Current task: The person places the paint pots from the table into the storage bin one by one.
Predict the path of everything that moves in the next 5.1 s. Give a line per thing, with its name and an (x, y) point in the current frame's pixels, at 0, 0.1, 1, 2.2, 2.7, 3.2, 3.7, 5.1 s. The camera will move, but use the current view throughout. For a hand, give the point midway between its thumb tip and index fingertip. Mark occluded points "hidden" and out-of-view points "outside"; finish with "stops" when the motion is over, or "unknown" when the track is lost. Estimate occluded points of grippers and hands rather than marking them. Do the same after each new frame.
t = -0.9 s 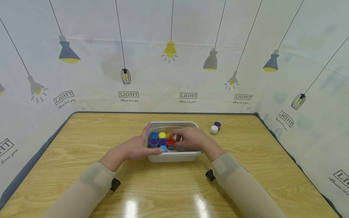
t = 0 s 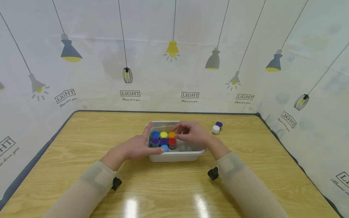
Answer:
white-lidded paint pot: (216, 130) (216, 130) (216, 130) (215, 132) (215, 137) (215, 137) (211, 131) (175, 139)
right hand: (174, 133) (177, 130) (219, 129) (214, 131) (213, 135) (213, 136) (209, 131) (175, 137)

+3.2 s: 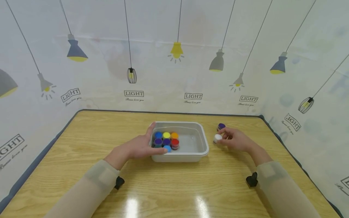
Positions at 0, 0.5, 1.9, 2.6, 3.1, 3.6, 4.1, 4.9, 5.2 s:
white-lidded paint pot: (218, 139) (214, 132) (178, 140) (176, 148) stops
right hand: (216, 138) (212, 132) (178, 138) (177, 147) (177, 147) (176, 147) (176, 147) (188, 128) (204, 126)

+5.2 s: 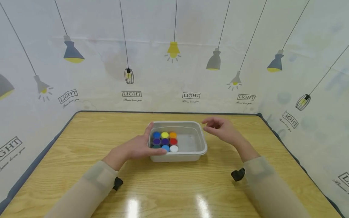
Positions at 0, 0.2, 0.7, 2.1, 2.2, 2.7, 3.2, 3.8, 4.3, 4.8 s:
purple-lidded paint pot: (219, 126) (219, 126) (219, 126) (218, 126) (218, 124) (210, 120) (193, 125) (182, 130) (182, 135) (181, 135)
right hand: (202, 125) (212, 126) (222, 126) (217, 124) (216, 123) (209, 120) (194, 125) (182, 130) (182, 133) (181, 134)

